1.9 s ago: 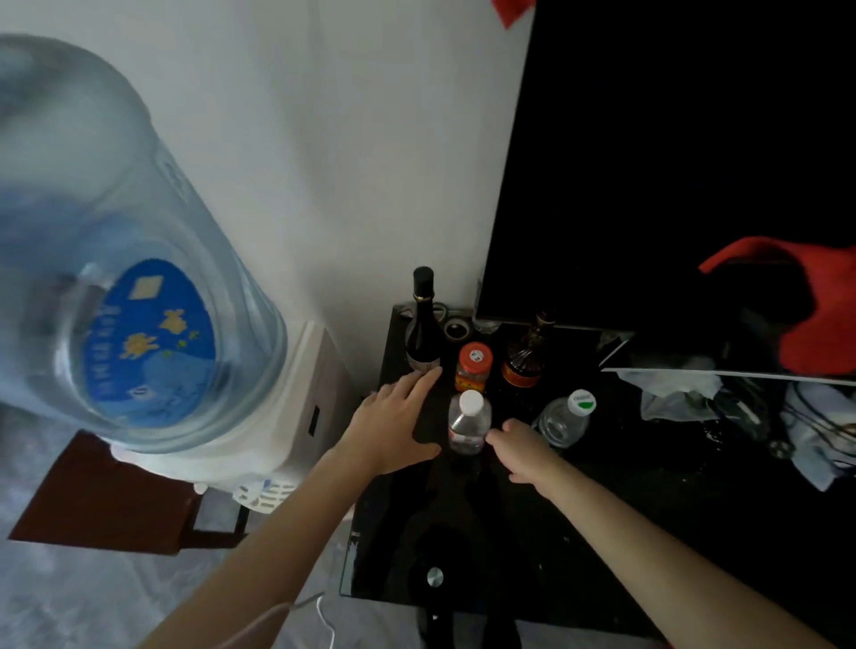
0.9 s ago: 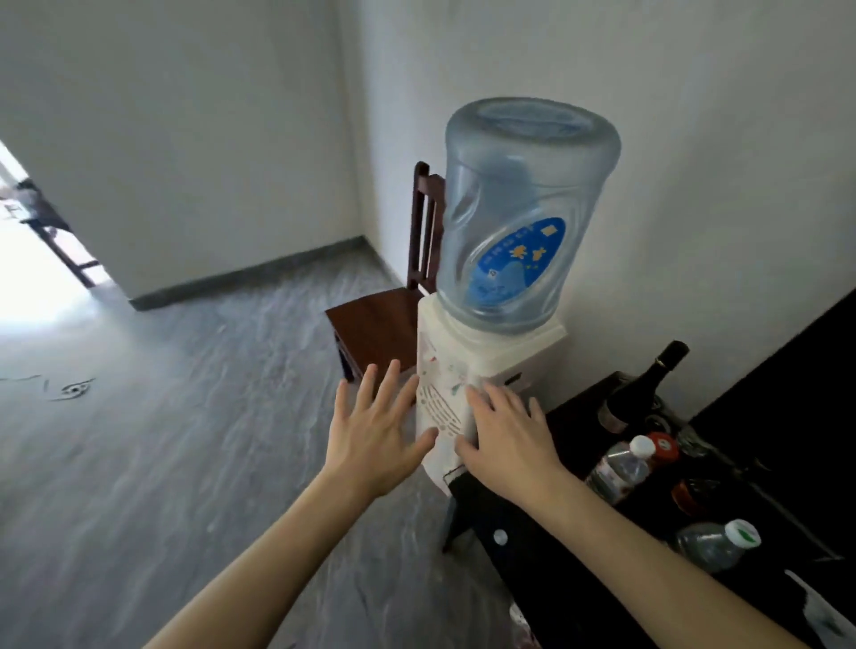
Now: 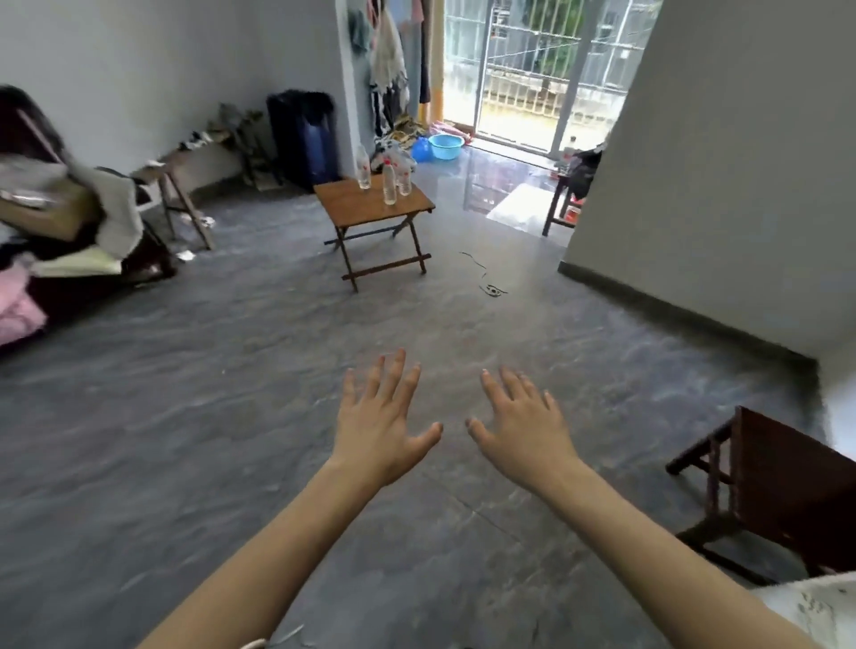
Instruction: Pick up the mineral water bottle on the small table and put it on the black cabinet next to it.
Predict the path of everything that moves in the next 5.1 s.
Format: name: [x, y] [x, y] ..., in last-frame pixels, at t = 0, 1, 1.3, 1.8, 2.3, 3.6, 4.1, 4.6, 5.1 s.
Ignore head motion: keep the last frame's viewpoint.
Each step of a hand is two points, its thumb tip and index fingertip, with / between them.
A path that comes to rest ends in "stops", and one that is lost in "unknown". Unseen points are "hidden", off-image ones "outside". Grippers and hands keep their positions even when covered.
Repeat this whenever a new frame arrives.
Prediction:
left hand: [444, 418]/[415, 357] [379, 353]/[336, 314] [377, 318]/[337, 286] [345, 237]/[316, 214] [354, 198]/[332, 178] [371, 111]/[359, 102] [385, 107]/[375, 102] [394, 119]/[383, 116] [395, 164]/[381, 156]
right hand: [466, 416]/[485, 365] [405, 353]/[408, 315] [399, 315]/[400, 285] [357, 229]/[362, 212] [366, 193]/[371, 180] [375, 102]/[378, 98] [390, 99]/[395, 95] [395, 113]/[398, 113] [394, 167]/[399, 165]

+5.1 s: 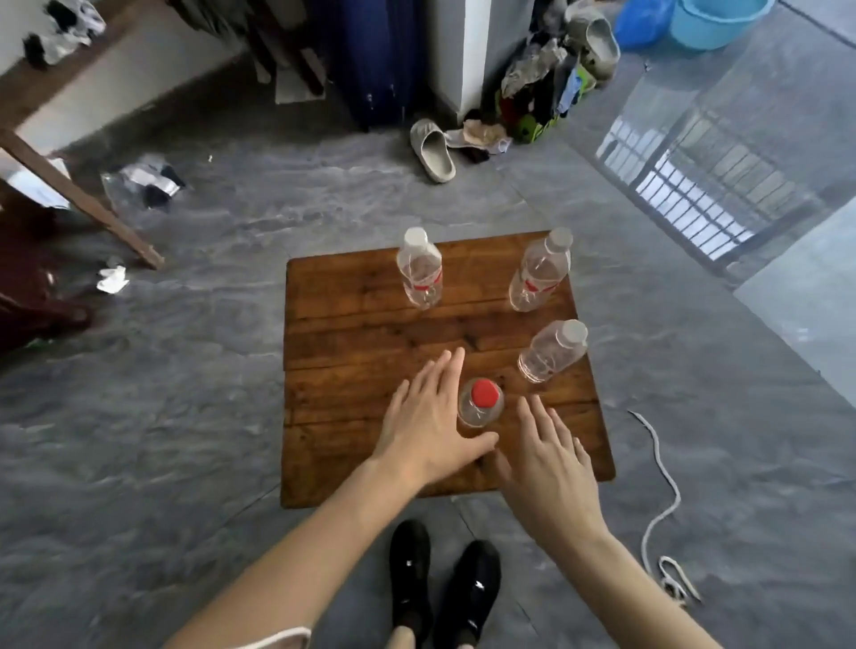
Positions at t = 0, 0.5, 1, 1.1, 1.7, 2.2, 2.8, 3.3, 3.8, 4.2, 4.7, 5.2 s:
clear water bottle with red cap: [480, 403] [478, 400] [490, 354] [493, 348] [738, 221] hidden hidden hidden hidden hidden hidden hidden
left hand: [500, 433]/[461, 341] [494, 428]/[485, 370] [508, 384]/[496, 318] [514, 375]/[505, 301] unknown
right hand: [493, 444]/[523, 394] [475, 424]/[481, 392] [487, 413]/[484, 389] [490, 412]/[480, 386] [647, 385]/[558, 386] unknown

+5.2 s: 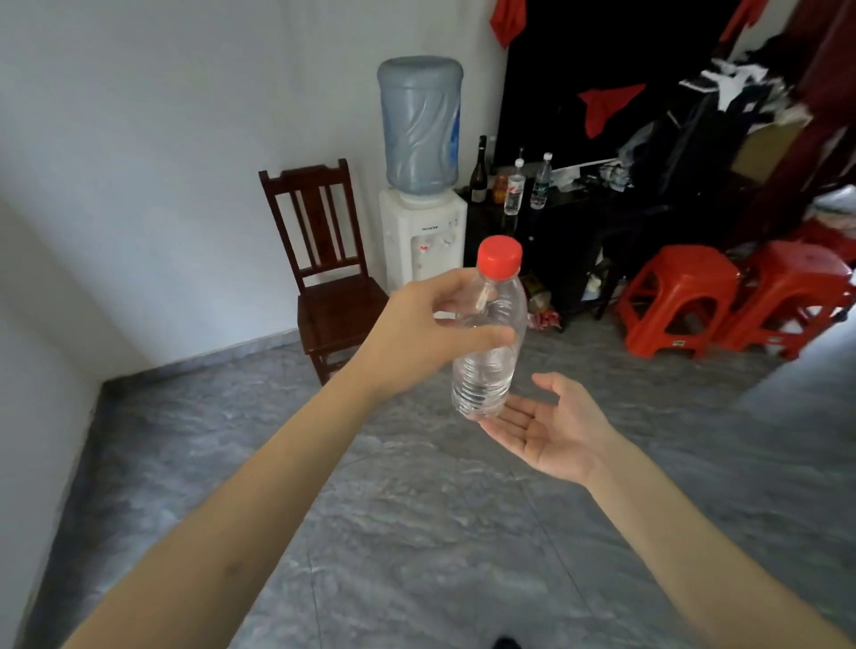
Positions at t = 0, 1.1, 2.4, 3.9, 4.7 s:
clear water bottle with red cap: [488, 332] [571, 174] [585, 115] [493, 173] [495, 178]
left hand: [508, 332]/[508, 291] [585, 166]/[585, 145] [595, 108]/[588, 96] [496, 176]/[488, 170] [498, 186]/[480, 173]
right hand: [523, 378]/[485, 400] [579, 217]/[555, 237] [587, 148]/[572, 163] [506, 202]/[498, 212] [506, 189]/[501, 199]

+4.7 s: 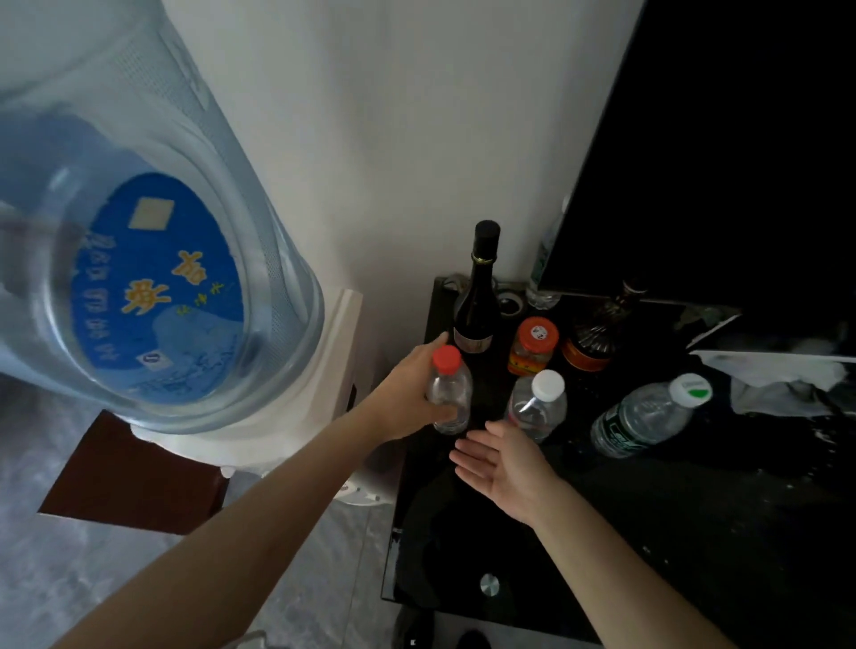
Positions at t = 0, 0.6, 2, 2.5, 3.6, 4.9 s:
clear water bottle with red cap: [449, 393] [419, 473] hidden hidden hidden hidden
left hand: [455, 415]/[442, 334] [331, 502]/[309, 405] unknown
right hand: [484, 427]/[460, 439] [419, 480]/[427, 526] unknown

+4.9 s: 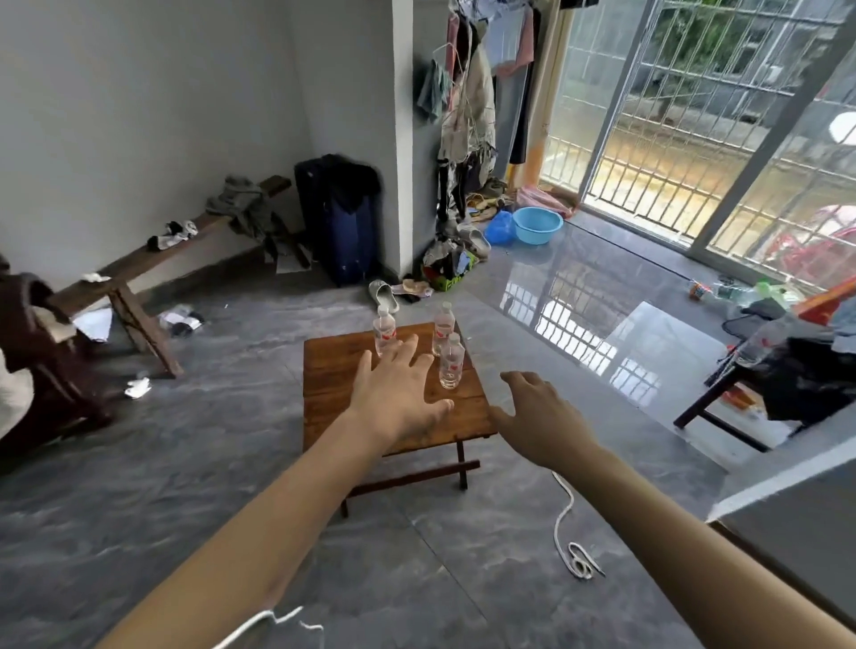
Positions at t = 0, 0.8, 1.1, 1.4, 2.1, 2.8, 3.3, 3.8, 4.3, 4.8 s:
white-capped water bottle with red label: [451, 363] [451, 363] [451, 363] [451, 363] [453, 363] [498, 272] [579, 183] [695, 204] outside hidden
left hand: [453, 396]/[430, 347] [464, 307]/[444, 285] [459, 316]/[441, 300] [454, 346]/[437, 328] [463, 361]/[453, 343] [506, 267]/[504, 243] [596, 164]/[594, 143] [699, 187]/[729, 156] outside unknown
right hand: [491, 402]/[502, 374] [494, 302]/[498, 297] [486, 315]/[492, 313] [476, 350]/[477, 348] [458, 377]/[457, 370] [507, 301]/[486, 308] [587, 237]/[556, 252] [675, 265]/[636, 270] outside/[802, 414] outside

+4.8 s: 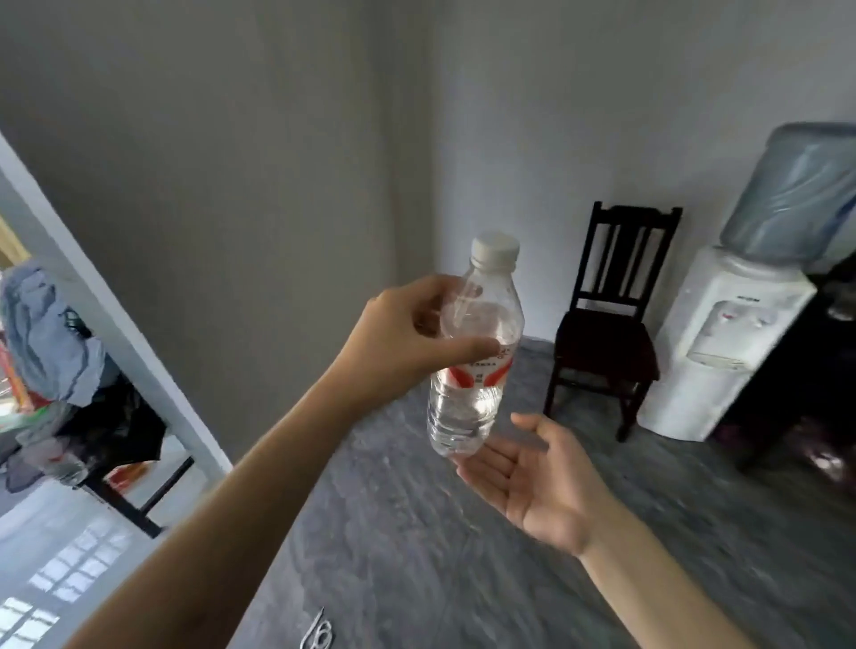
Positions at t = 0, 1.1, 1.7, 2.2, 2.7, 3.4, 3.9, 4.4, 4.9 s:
white-capped water bottle with red label: [475, 351] outside outside outside outside outside outside outside outside
left hand: [491, 348]/[479, 300] outside outside outside outside outside outside outside outside
right hand: [503, 424]/[459, 442] outside outside outside outside outside outside outside outside

